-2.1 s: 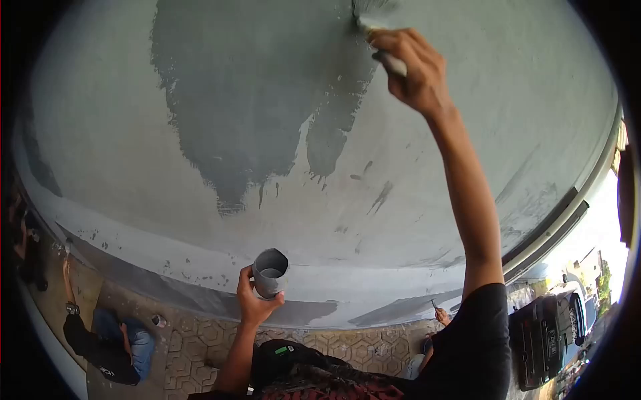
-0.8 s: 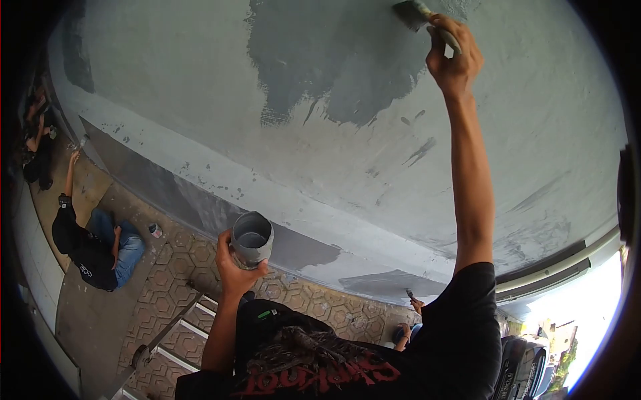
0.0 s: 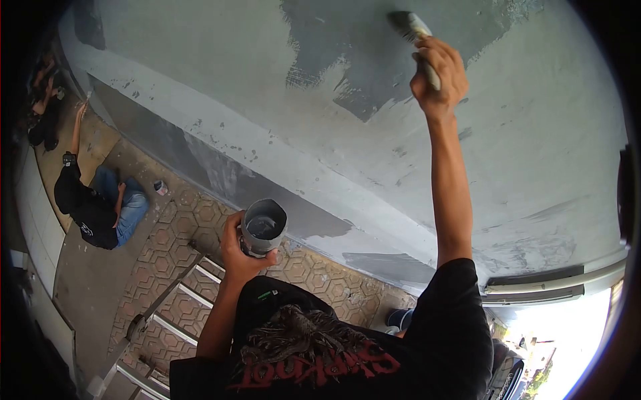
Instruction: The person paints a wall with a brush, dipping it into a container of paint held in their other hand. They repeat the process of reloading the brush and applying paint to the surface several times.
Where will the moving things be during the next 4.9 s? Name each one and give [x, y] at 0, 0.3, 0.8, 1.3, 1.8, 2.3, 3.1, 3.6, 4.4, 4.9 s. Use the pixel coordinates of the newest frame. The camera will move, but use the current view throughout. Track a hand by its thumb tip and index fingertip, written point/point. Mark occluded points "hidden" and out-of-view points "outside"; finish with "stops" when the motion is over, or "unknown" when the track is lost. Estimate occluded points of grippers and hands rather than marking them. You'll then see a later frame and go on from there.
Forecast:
flat paintbrush: [421, 40] [342, 96] [377, 29] [308, 109] [314, 45] [290, 53] [264, 56] hidden outside hidden
gray plastic paint container: [262, 227] [257, 224] [247, 221] [255, 221] [259, 229] [238, 239] [182, 95] [172, 54] [178, 60] [182, 72]
left hand: [275, 249]/[246, 216] [271, 245]/[242, 210] [263, 241]/[233, 208] [269, 240]/[241, 206] [272, 249]/[242, 214] [259, 260]/[220, 227] [188, 112]/[176, 87] [172, 66]/[172, 49] [176, 74]/[180, 53] [182, 87]/[182, 65]
right hand: [419, 53]/[415, 48] [335, 118]/[330, 117] [385, 37]/[382, 37] [314, 128]/[304, 125] [310, 68]/[295, 67] [300, 61]/[289, 57] [268, 71]/[262, 65] outside outside outside

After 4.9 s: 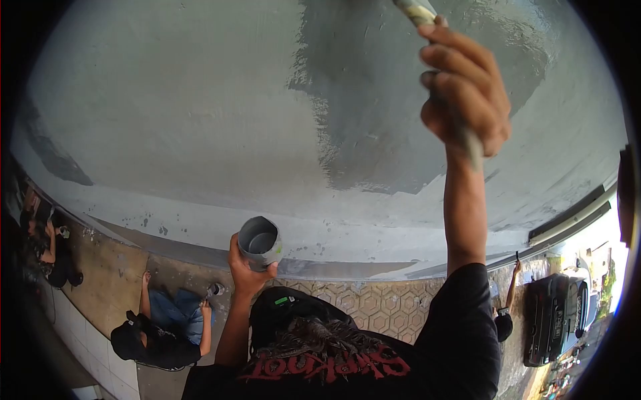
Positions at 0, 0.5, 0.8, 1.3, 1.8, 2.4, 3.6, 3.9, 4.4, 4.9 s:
flat paintbrush: [427, 22] [333, 185] [343, 185] [338, 193] [344, 227] [330, 173] [314, 191] [327, 153] [294, 211] [297, 135]
gray plastic paint container: [259, 243] [259, 261] [242, 258] [245, 259] [243, 244] [200, 259] [187, 260] [192, 259] [190, 261] [183, 263]
left hand: [276, 261]/[249, 232] [280, 276]/[246, 252] [264, 272]/[229, 253] [267, 273]/[229, 254] [262, 262]/[231, 236] [209, 281]/[195, 248] [196, 281]/[180, 247] [202, 281]/[186, 245] [199, 282]/[183, 248] [192, 285]/[176, 253]
right hand: [405, 78]/[428, 73] [338, 215]/[340, 216] [356, 215]/[355, 207] [371, 213]/[359, 206] [345, 246]/[337, 241] [330, 192]/[317, 188] [309, 204]/[301, 204] [325, 176]/[308, 174] [293, 224]/[285, 225] [295, 158]/[282, 160]

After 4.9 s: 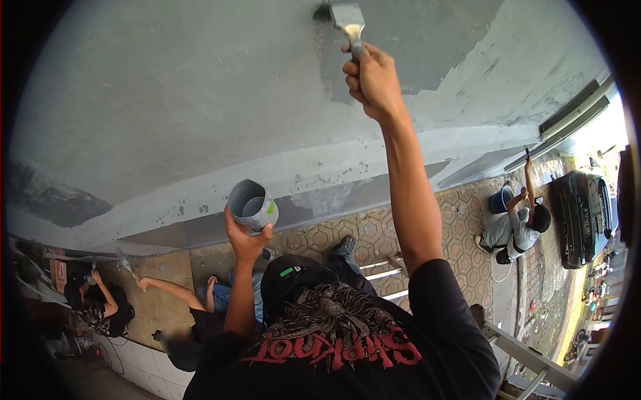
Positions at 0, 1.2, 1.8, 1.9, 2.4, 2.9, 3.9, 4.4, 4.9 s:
flat paintbrush: [353, 32] [362, 14] [340, 136] [340, 131] [333, 144] [329, 134] [336, 108] [324, 155] [337, 84]
gray plastic paint container: [252, 206] [249, 216] [248, 215] [247, 217] [233, 224] [230, 219] [234, 210] [231, 217] [230, 223]
left hand: [270, 225]/[241, 200] [265, 234]/[237, 208] [265, 233]/[238, 206] [264, 234]/[236, 207] [249, 240]/[221, 215] [248, 238]/[218, 213] [251, 227]/[222, 203] [248, 234]/[220, 211] [246, 238]/[219, 214]
right hand: [357, 50]/[342, 56] [364, 33]/[348, 38] [339, 149]/[332, 152] [338, 144]/[330, 147] [332, 158]/[327, 159] [329, 145]/[326, 150] [338, 119]/[333, 131] [328, 165]/[324, 170] [340, 95]/[332, 113]

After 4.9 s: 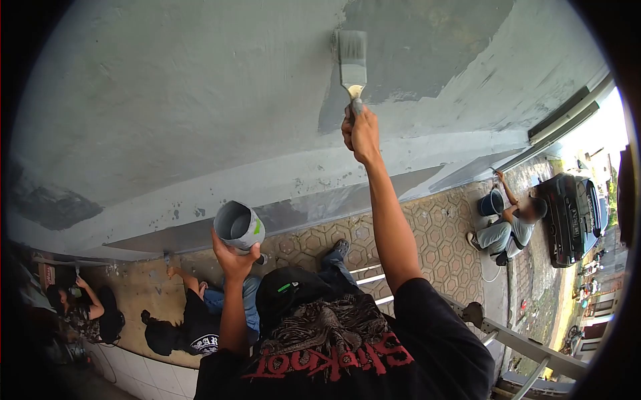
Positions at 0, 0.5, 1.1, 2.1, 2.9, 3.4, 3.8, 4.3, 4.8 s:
flat paintbrush: [355, 88] [326, 169] hidden [403, 82] [365, 146] [369, 113] [352, 161] [364, 141] [343, 151]
gray plastic paint container: [239, 227] [234, 227] [239, 228] [277, 207] [316, 192] [310, 201] [309, 201] [303, 202] [286, 200]
left hand: [257, 242]/[226, 218] [252, 244]/[220, 219] [257, 248]/[223, 218] [297, 227]/[261, 196] [333, 211]/[301, 180] [329, 220]/[295, 191] [330, 219]/[295, 189] [322, 222]/[290, 194] [305, 218]/[270, 191]
right hand: [357, 99]/[348, 117] [328, 177]/[324, 185] outside [401, 94]/[395, 102] [368, 154]/[365, 163] [372, 123]/[369, 137] [354, 168]/[351, 175] [366, 154]/[361, 162] [345, 160]/[342, 169]

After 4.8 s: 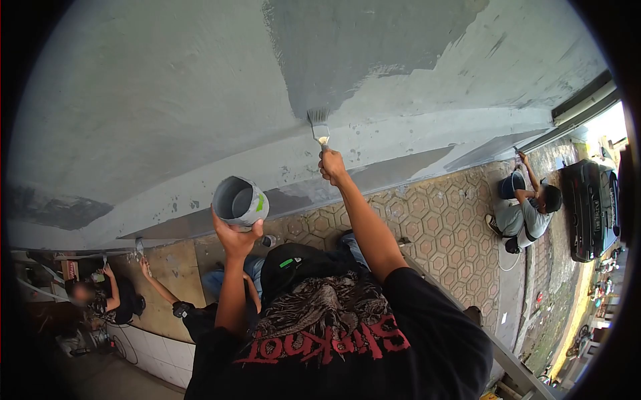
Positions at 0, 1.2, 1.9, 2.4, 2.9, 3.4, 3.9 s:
flat paintbrush: [322, 138] [324, 158] [317, 166] [291, 109] [282, 80] [283, 90] hidden
gray plastic paint container: [240, 203] [234, 201] [229, 206] [205, 227] [201, 225] [197, 226] [197, 228]
left hand: [259, 221]/[226, 194] [253, 216]/[221, 192] [250, 223]/[217, 197] [223, 245]/[194, 220] [216, 241]/[191, 215] [211, 243]/[186, 215] [213, 248]/[188, 219]
right hand: [325, 147]/[322, 157] [326, 166]/[322, 179] [318, 174]/[314, 183] [298, 119]/[295, 137] [289, 98]/[281, 111] [287, 103]/[283, 115] unknown

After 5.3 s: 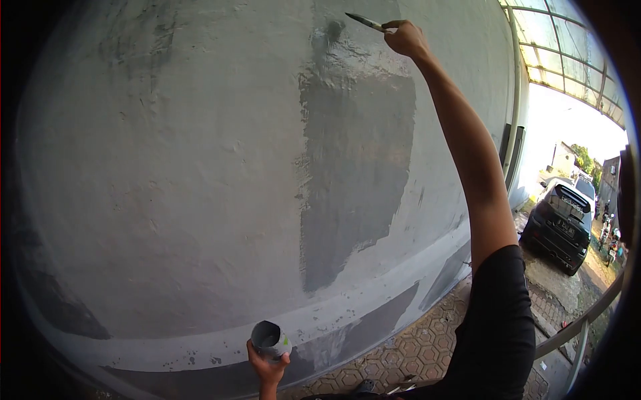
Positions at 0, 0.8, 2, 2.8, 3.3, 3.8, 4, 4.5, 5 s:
flat paintbrush: [383, 28] [340, 70] [384, 103] [391, 167] [394, 203] [374, 198] [366, 196] [373, 164] [368, 219]
gray plastic paint container: [270, 341] [278, 332] [312, 322] [334, 319] [347, 317] [340, 306] [339, 307] [336, 315] [340, 316]
left hand: [289, 353]/[261, 336] [295, 344]/[269, 328] [329, 333]/[302, 317] unknown
right hand: [386, 35]/[383, 29] [356, 62]/[348, 61] [397, 95]/[394, 96] unknown

